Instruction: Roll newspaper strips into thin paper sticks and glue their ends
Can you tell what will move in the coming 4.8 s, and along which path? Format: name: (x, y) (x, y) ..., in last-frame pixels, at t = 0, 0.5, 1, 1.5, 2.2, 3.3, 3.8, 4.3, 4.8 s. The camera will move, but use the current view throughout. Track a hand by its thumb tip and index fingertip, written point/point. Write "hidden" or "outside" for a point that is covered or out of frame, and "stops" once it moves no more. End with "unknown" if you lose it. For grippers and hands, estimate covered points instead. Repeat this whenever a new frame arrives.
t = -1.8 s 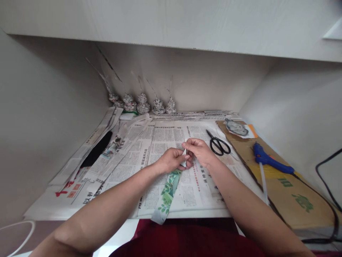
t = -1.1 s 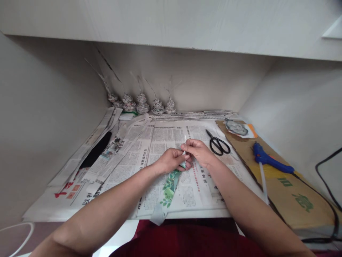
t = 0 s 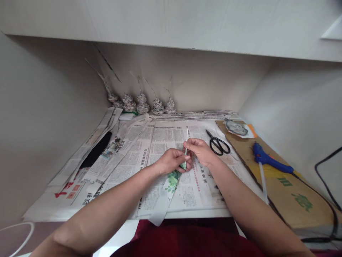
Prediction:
newspaper strip rolled into a thin stick: (173, 180) (174, 178) (183, 166) stops
right hand: (185, 144)/(187, 148) (184, 145)/(185, 150) (185, 144)/(188, 149) (184, 145)/(184, 149) (186, 144)/(186, 147) (236, 129)/(235, 129) (227, 123)/(233, 119) (184, 119)/(191, 122) (188, 125)/(185, 129)

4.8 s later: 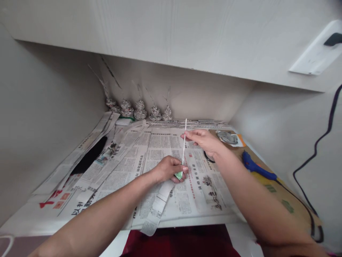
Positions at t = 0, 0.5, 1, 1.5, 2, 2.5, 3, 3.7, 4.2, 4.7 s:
newspaper strip rolled into a thin stick: (180, 173) (180, 172) (180, 171) (181, 172) (181, 172) (181, 171) (181, 172) (182, 172) (182, 162) (183, 161)
right hand: (185, 133)/(182, 137) (183, 146)/(178, 147) (181, 152)/(177, 153) (180, 152)/(179, 154) (181, 151)/(182, 154) (182, 151)/(178, 153) (181, 151)/(181, 154) (181, 150)/(182, 154) (180, 153)/(178, 155) (181, 152)/(179, 155)

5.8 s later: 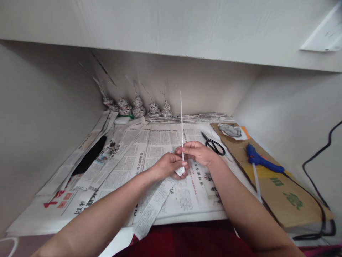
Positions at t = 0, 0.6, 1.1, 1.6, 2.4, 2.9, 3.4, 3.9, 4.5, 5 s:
left hand: (189, 163)/(189, 170) (189, 163)/(189, 170) (189, 163)/(189, 170) (189, 163)/(190, 170) (189, 161)/(188, 170) (190, 164)/(189, 172) (190, 165)/(189, 173) (190, 167)/(190, 175) (191, 168)/(190, 176) (192, 171)/(191, 179)

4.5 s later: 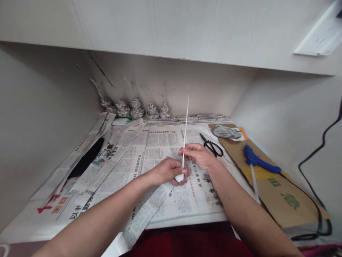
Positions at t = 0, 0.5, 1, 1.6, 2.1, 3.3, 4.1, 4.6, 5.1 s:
left hand: (189, 170)/(189, 177) (190, 173)/(189, 180) (190, 172)/(189, 179) (190, 174)/(189, 180) (191, 174)/(186, 181) (190, 174)/(188, 182) (191, 177)/(190, 184) stops

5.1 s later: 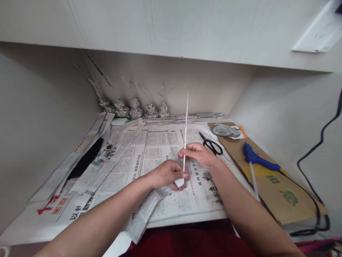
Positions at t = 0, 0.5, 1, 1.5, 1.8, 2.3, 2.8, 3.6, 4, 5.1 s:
right hand: (182, 151)/(180, 155) (183, 148)/(183, 154) (182, 148)/(184, 153) (185, 148)/(180, 153) (183, 149)/(181, 155) (185, 147)/(184, 152) (185, 148)/(182, 152) (187, 138)/(184, 148) unknown

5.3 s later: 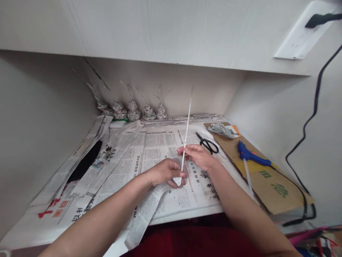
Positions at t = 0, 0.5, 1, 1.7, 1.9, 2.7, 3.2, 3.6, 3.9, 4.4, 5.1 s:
newspaper strip rolled into a thin stick: (184, 153) (186, 151) (185, 150) (187, 148) (189, 142) (191, 137) (194, 134) stops
right hand: (184, 148)/(180, 150) (185, 149)/(184, 151) (186, 149)/(181, 151) (186, 149)/(182, 151) (187, 147)/(184, 150) (189, 145)/(185, 147) (189, 144)/(188, 148) (189, 145)/(184, 147) (189, 145)/(183, 146) (190, 144)/(184, 145) (191, 143)/(184, 140)

